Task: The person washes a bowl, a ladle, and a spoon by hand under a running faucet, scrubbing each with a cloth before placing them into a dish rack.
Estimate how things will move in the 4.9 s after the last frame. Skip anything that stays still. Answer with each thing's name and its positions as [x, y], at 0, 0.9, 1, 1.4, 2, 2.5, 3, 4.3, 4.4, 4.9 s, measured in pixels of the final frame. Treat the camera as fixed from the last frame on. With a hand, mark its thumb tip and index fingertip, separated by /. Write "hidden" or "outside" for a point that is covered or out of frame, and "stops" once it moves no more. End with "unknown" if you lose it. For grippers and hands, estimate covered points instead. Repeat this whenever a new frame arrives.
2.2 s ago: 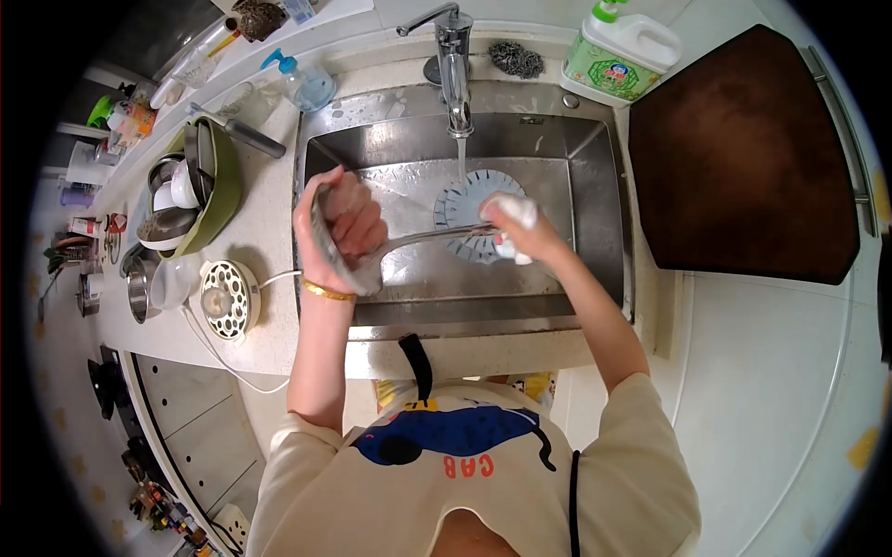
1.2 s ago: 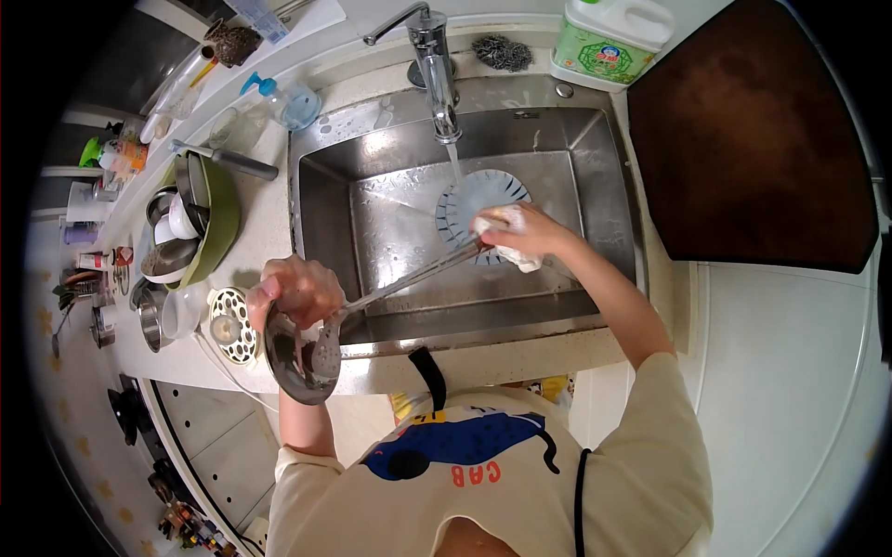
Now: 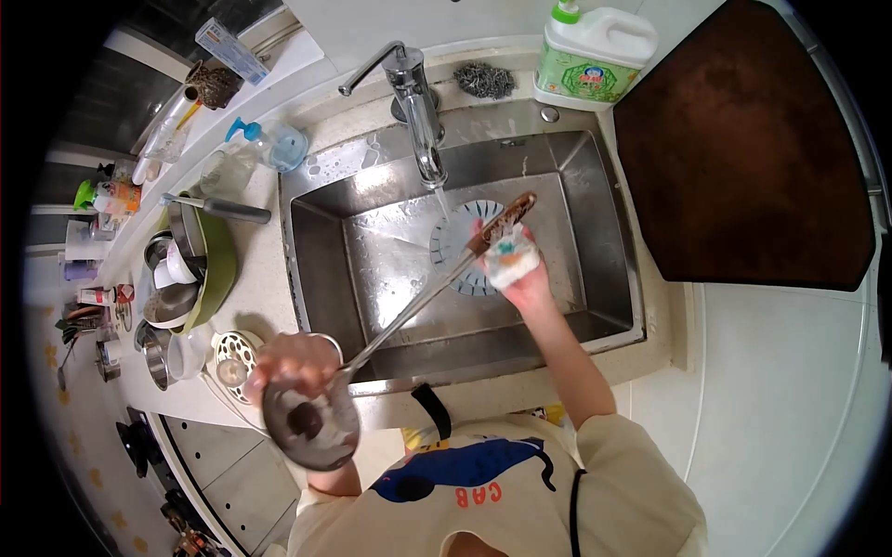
steel ladle with wooden handle: [399, 323] [380, 335] [377, 334] [379, 312] [413, 231] [523, 231] [514, 228] [392, 199] [392, 203] [403, 214]
white patterned dishcloth: [510, 259] [498, 129] [481, 112] [472, 115] [479, 122] stops
left hand: [252, 377]/[268, 370] [275, 380]/[286, 399] [274, 376]/[286, 398] [280, 330]/[285, 358] [343, 198]/[348, 222] [449, 207]/[455, 207] [442, 213]/[446, 196] [331, 219]/[318, 195] [323, 228]/[309, 203] [332, 229]/[319, 208]
right hand: [532, 225]/[494, 219] [481, 109]/[495, 95] [461, 95]/[474, 75] [467, 108]/[463, 96] [452, 226]/[459, 213] [534, 231]/[541, 232] [528, 242]/[526, 228] [396, 193]/[421, 201] [417, 191]/[443, 200] [433, 217]/[445, 214]

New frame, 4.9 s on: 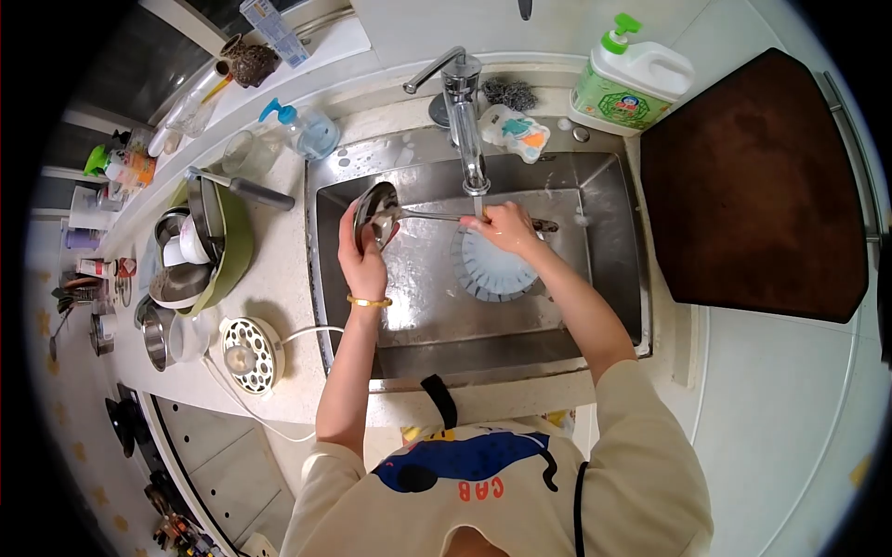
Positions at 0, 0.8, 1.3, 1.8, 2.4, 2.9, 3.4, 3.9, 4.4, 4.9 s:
steel ladle with wooden handle: [439, 216] [439, 270] [437, 281] [431, 286] [435, 280] [502, 230] [570, 224] [571, 223] [547, 215] [547, 214]
left hand: [368, 224]/[357, 201] [397, 339]/[390, 320] [411, 376]/[401, 330] [389, 350]/[368, 353] [406, 341]/[396, 342] [437, 258]/[430, 262] [472, 186]/[486, 194] [470, 193]/[478, 190] [475, 226]/[461, 199] [477, 222]/[462, 196]
right hand: [466, 222]/[476, 220] [470, 192]/[467, 199] [490, 181]/[477, 182] [505, 181]/[494, 185] [489, 178]/[497, 172] [536, 199]/[531, 203] [631, 221]/[616, 221] [640, 222]/[624, 219] [611, 208]/[599, 208] [601, 207]/[592, 207]

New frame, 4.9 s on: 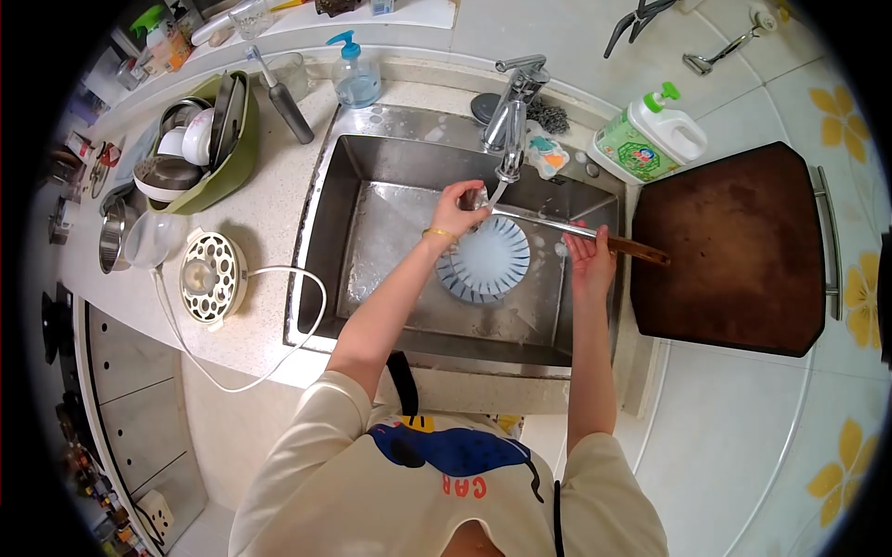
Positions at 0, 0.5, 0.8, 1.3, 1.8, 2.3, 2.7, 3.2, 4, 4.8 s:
steel ladle with wooden handle: [555, 223] [557, 222] [549, 223] [565, 233] [570, 250] [565, 274] [578, 275] [536, 243] [531, 251] [466, 201]
left hand: [486, 212]/[480, 185] [488, 209]/[483, 186] [479, 207]/[471, 185] [481, 195]/[484, 192] [476, 206]/[490, 224] [480, 183]/[510, 192] [504, 228]/[501, 230] [445, 214]/[444, 203] [448, 215]/[445, 202] [391, 192]/[408, 144]

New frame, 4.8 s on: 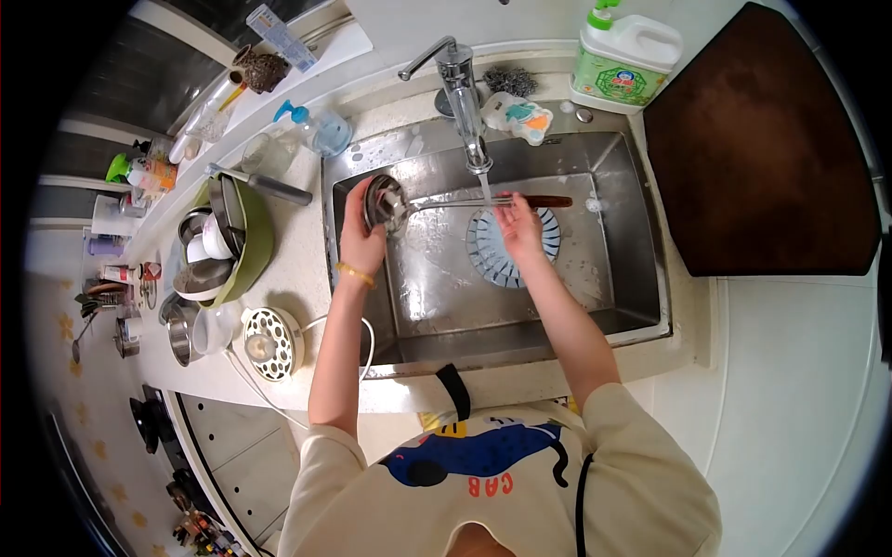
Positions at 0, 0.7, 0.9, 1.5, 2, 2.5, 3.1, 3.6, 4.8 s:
steel ladle with wooden handle: [457, 203] [432, 256] [434, 260] [416, 263] [417, 275] [447, 266] [463, 258] [403, 306] [462, 208]
white patterned dishcloth: [519, 118] [519, 118] [519, 118] [519, 118] [516, 125] [399, 290] [404, 286] [439, 290] [530, 119]
left hand: [378, 228]/[372, 181] [383, 334]/[363, 261] [373, 335]/[363, 272] [318, 315]/[319, 276] [321, 304]/[335, 272] [350, 299]/[356, 264] [358, 295]/[367, 254] [380, 312]/[394, 266] [380, 211]/[396, 187]
right hand: [515, 196]/[515, 195] [512, 197]/[508, 201] [519, 195]/[507, 199] [515, 192]/[513, 197] [519, 141]/[511, 112] [410, 309]/[377, 278] [416, 300]/[395, 265] [424, 319]/[427, 303] [494, 201]/[500, 196]

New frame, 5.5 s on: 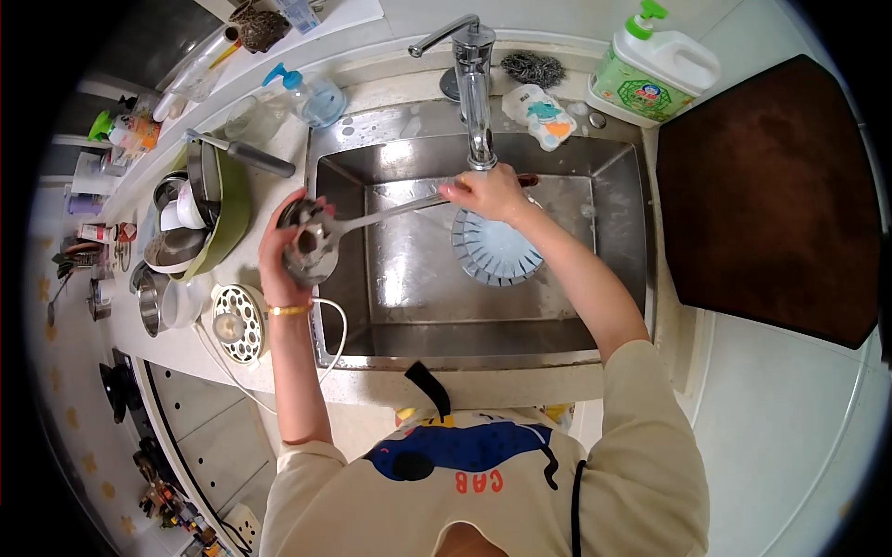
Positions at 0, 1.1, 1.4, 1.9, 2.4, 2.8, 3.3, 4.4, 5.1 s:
steel ladle with wooden handle: [400, 210] [492, 197] [531, 198] [567, 234] [544, 228] [543, 213] [536, 231] [437, 194] [417, 242]
left hand: [287, 230]/[303, 190] [400, 219]/[417, 216] [455, 203]/[457, 199] [488, 208]/[482, 202] [468, 217]/[471, 210] [452, 202]/[448, 203] [446, 195]/[457, 193] [367, 213]/[351, 195] [328, 299]/[299, 265]
right hand: [445, 188]/[469, 192] [589, 144]/[590, 137] [525, 197]/[522, 189] [557, 226]/[556, 221] [553, 211]/[550, 207] [542, 207]/[539, 207] [549, 244]/[539, 228] [464, 175]/[463, 180] [505, 181]/[492, 183]

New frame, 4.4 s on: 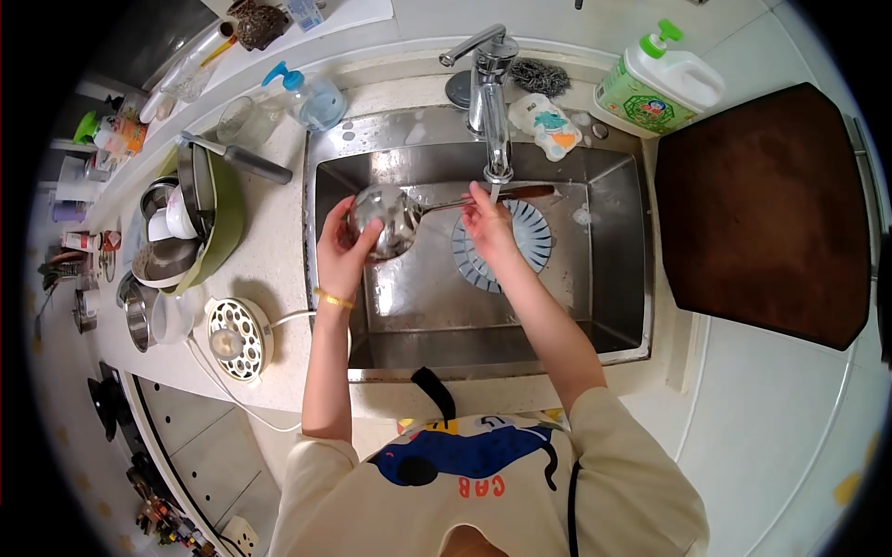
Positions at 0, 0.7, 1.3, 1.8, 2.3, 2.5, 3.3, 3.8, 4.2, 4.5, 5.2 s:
steel ladle with wooden handle: [449, 205] [429, 254] [386, 268] [541, 214] [573, 224] [566, 231] [567, 266] [514, 226] [480, 226] [448, 301] [449, 317]
left hand: [380, 225]/[360, 205] [348, 318]/[312, 282] [276, 342]/[256, 304] [420, 196]/[428, 212] [499, 178]/[483, 168] [491, 185]/[470, 165] [472, 215]/[475, 206] [406, 185]/[401, 153] [371, 194]/[361, 172] [346, 252]/[341, 255] [380, 281]/[383, 282]
right hand: [474, 186]/[472, 190] [508, 190]/[495, 191] [497, 196]/[490, 203] [675, 212]/[671, 215] [691, 269]/[691, 266] [668, 282]/[668, 276] [650, 337]/[650, 328] [584, 282]/[586, 261] [550, 268]/[550, 245] [555, 339]/[564, 318] [548, 369]/[555, 348]

